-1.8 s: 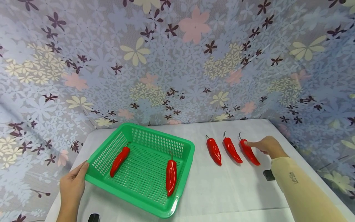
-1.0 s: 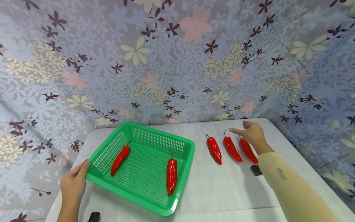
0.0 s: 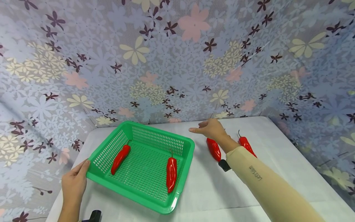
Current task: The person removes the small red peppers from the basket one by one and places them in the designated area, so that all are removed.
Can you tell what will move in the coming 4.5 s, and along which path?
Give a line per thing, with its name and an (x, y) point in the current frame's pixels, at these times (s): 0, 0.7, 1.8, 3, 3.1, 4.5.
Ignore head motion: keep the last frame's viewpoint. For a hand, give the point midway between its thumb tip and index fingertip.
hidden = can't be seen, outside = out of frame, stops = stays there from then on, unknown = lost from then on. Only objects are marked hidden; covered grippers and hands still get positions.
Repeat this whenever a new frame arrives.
red pepper: (171, 175) (171, 175) (171, 175) (169, 176) (168, 175) (151, 135)
right hand: (199, 128) (177, 139) (170, 159) (167, 164) (167, 167) (157, 132)

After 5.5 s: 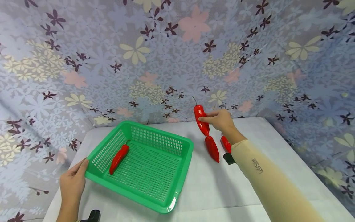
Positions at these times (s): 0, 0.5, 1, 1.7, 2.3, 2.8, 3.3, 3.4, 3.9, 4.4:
red pepper: (201, 120) (227, 125) (243, 134) (264, 147) (261, 149) stops
right hand: (207, 117) (232, 121) unknown

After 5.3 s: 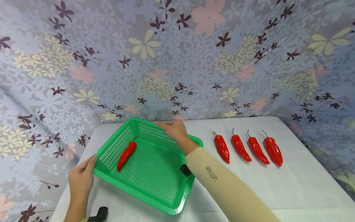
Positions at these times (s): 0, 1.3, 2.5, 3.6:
red pepper: (126, 155) (126, 155) (128, 152) (175, 120)
right hand: (163, 124) (132, 154) (135, 152) (182, 120)

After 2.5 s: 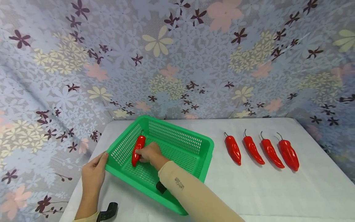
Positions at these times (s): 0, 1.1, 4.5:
red pepper: (138, 150) (186, 119) (313, 159)
right hand: (145, 150) (193, 119) unknown

